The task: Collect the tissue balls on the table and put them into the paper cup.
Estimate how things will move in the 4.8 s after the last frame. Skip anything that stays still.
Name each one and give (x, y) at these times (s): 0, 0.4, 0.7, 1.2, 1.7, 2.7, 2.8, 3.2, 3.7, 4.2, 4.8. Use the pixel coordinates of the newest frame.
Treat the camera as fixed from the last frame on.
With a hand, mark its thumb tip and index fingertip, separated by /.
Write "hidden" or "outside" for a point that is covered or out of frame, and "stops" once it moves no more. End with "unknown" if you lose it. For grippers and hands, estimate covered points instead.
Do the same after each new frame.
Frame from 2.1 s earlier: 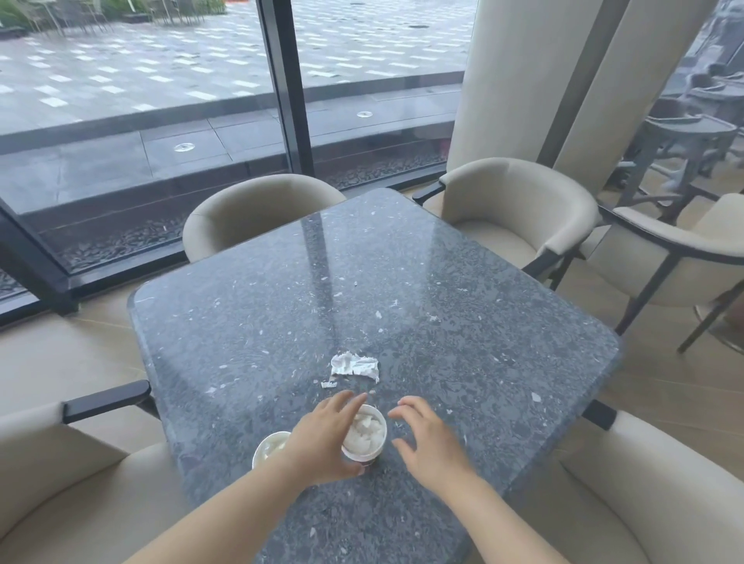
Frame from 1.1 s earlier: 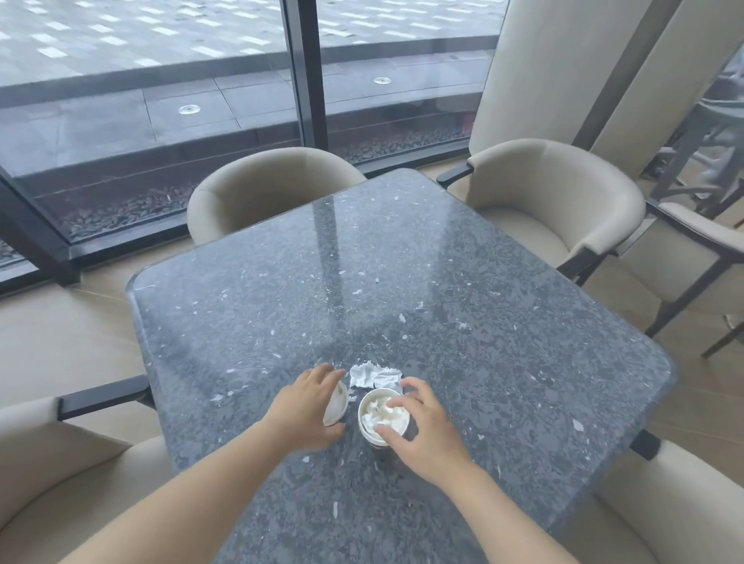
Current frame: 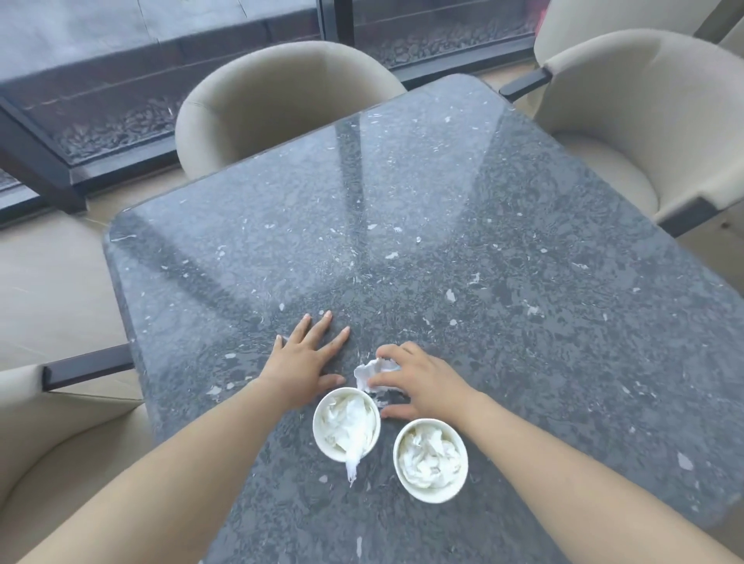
crumpled white tissue: (375, 374) (385, 373) (379, 343) (340, 428) (356, 430) (359, 436) (361, 438) (353, 422) (352, 434) stops
left hand: (345, 377)/(348, 327) (344, 375)/(346, 330) (356, 359)/(356, 329) (325, 411)/(318, 421) (352, 413)/(348, 403) (355, 442)/(367, 432) (353, 440)/(369, 416) (360, 470)/(360, 436) (344, 468)/(352, 411) (343, 478)/(353, 444) (337, 471)/(357, 442)
right hand: (378, 410)/(369, 382) (389, 380)/(390, 379) (382, 351)/(382, 351) (364, 419)/(358, 404) (388, 430)/(378, 415) (414, 443)/(399, 431) (418, 441)/(403, 431) (415, 439)/(395, 428) (382, 447)/(367, 427) (405, 460)/(397, 437) (412, 503)/(412, 458)

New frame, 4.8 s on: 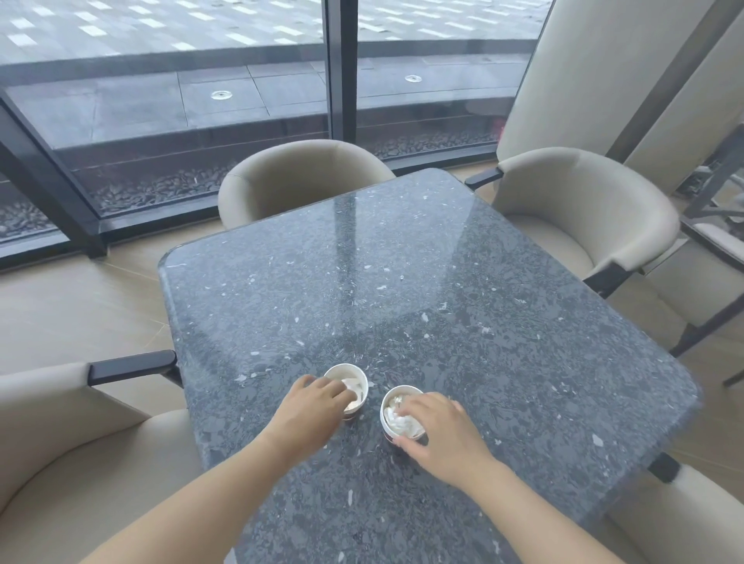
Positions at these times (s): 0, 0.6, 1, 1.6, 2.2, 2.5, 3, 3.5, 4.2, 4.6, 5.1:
stack of red paper cups: (345, 391) (351, 404) (351, 429) (355, 357) (360, 321) stops
stack of red paper cups: (403, 414) (409, 413) (421, 437) (412, 363) (404, 331) stops
crumpled white tissue: (350, 392) (356, 396) (357, 418) (360, 352) (360, 323) stops
tiny white tissue scrap: hidden hidden hidden hidden hidden hidden (401, 278) (401, 278) (386, 271) (366, 306) hidden
left hand: (339, 420)/(354, 401) (339, 409)/(354, 403) (338, 433)/(353, 425) (349, 362)/(354, 358) (350, 306)/(345, 299) (337, 313)/(331, 290) (336, 338)/(334, 301) (340, 337)/(336, 301) (346, 334)/(334, 298) (344, 333)/(336, 303) (345, 343)/(363, 301)
right hand: (392, 434)/(393, 409) (410, 432)/(404, 424) (425, 446)/(417, 433) (420, 374)/(413, 367) (402, 299)/(405, 299) (411, 286)/(411, 288) (398, 282)/(404, 276) (399, 282)/(403, 279) (386, 274)/(389, 275) (365, 309)/(368, 309) (391, 324)/(388, 321)

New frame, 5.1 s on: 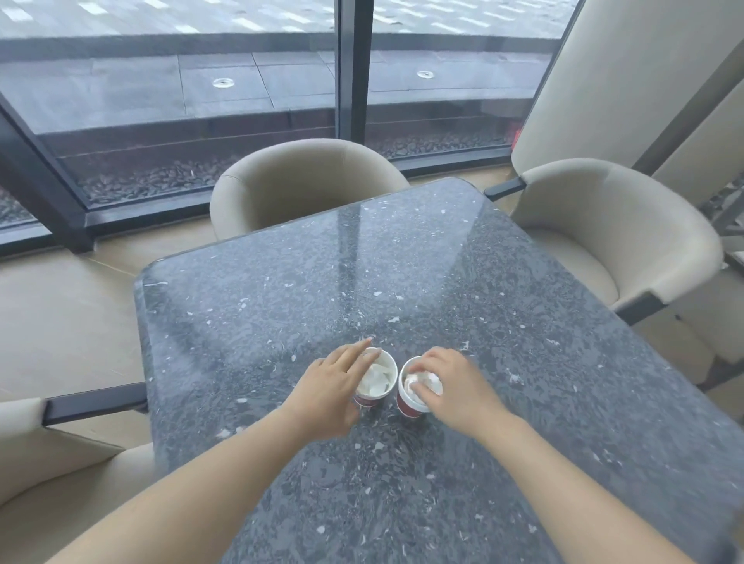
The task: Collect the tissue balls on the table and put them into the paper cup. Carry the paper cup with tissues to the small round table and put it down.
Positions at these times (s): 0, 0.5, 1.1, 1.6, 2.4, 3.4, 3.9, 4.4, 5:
stack of red paper cups: (372, 378) (375, 400) outside hidden hidden hidden hidden hidden hidden
stack of red paper cups: (417, 387) (428, 401) outside outside hidden hidden hidden hidden hidden
crumpled white tissue: (375, 379) (383, 389) outside hidden hidden hidden hidden hidden hidden
left hand: (352, 402)/(376, 349) (361, 407)/(375, 398) outside unknown
right hand: (410, 383)/(406, 378) (439, 417)/(437, 413) outside unknown

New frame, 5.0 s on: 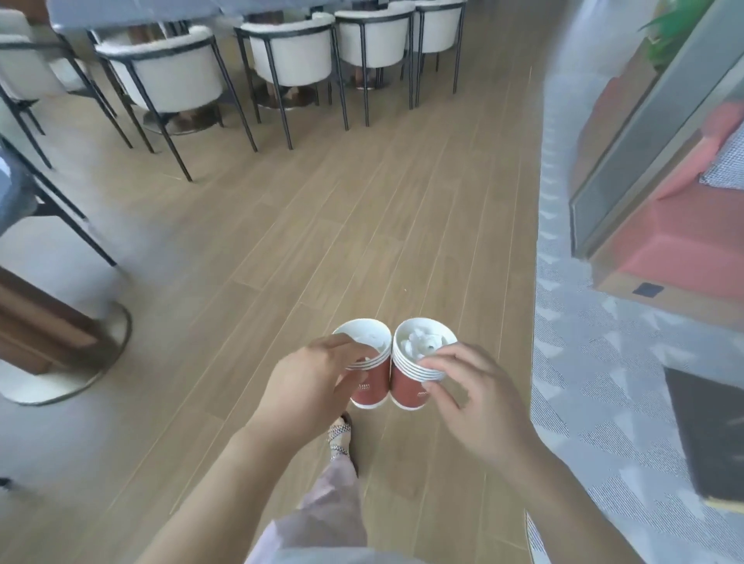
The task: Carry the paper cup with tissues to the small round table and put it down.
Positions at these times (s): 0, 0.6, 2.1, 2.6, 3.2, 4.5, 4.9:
stack of red paper cups: (364, 362) (381, 125) outside outside outside outside outside
stack of red paper cups: (420, 362) (411, 130) outside outside outside outside outside
crumpled white tissue: (367, 342) (385, 115) outside outside outside outside outside
left hand: (360, 373)/(375, 359) (374, 130)/(386, 125) outside outside outside outside outside
right hand: (431, 384)/(423, 364) (415, 143)/(411, 131) outside outside outside outside outside

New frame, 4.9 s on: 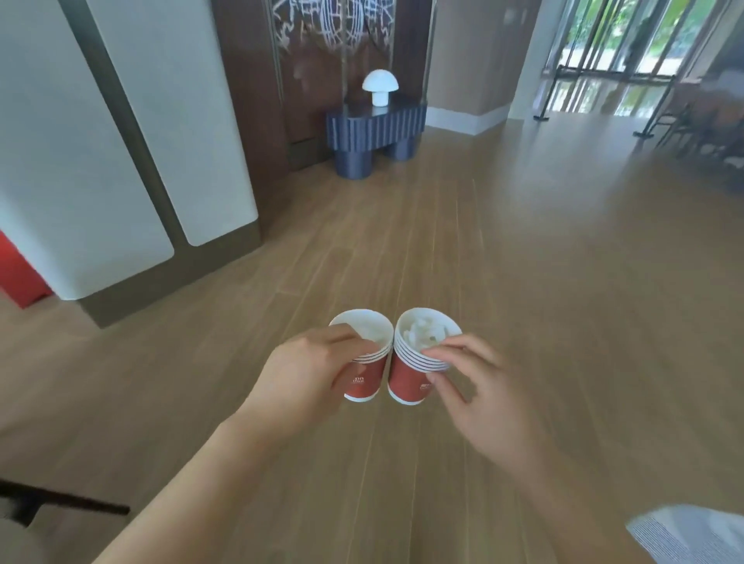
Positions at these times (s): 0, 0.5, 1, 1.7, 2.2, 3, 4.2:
stack of red paper cups: (362, 354) (306, 183) (368, 151) (374, 105) (400, 91) (398, 74) (368, 73)
stack of red paper cups: (421, 355) (332, 183) (384, 150) (387, 102) (410, 91) (406, 73) (374, 77)
crumpled white tissue: (367, 334) (307, 173) (349, 128) (375, 101) hidden hidden (369, 71)
left hand: (350, 367)/(374, 354) (301, 192)/(313, 181) (367, 156)/(378, 148) (372, 108)/(379, 103) (400, 92)/(406, 89) (399, 75)/(403, 71) (370, 73)/(372, 74)
right hand: (433, 374)/(424, 353) (336, 190)/(331, 177) (386, 160)/(383, 142) (389, 107)/(386, 100) (411, 94)/(409, 88) (407, 77)/(406, 71) (376, 79)/(375, 77)

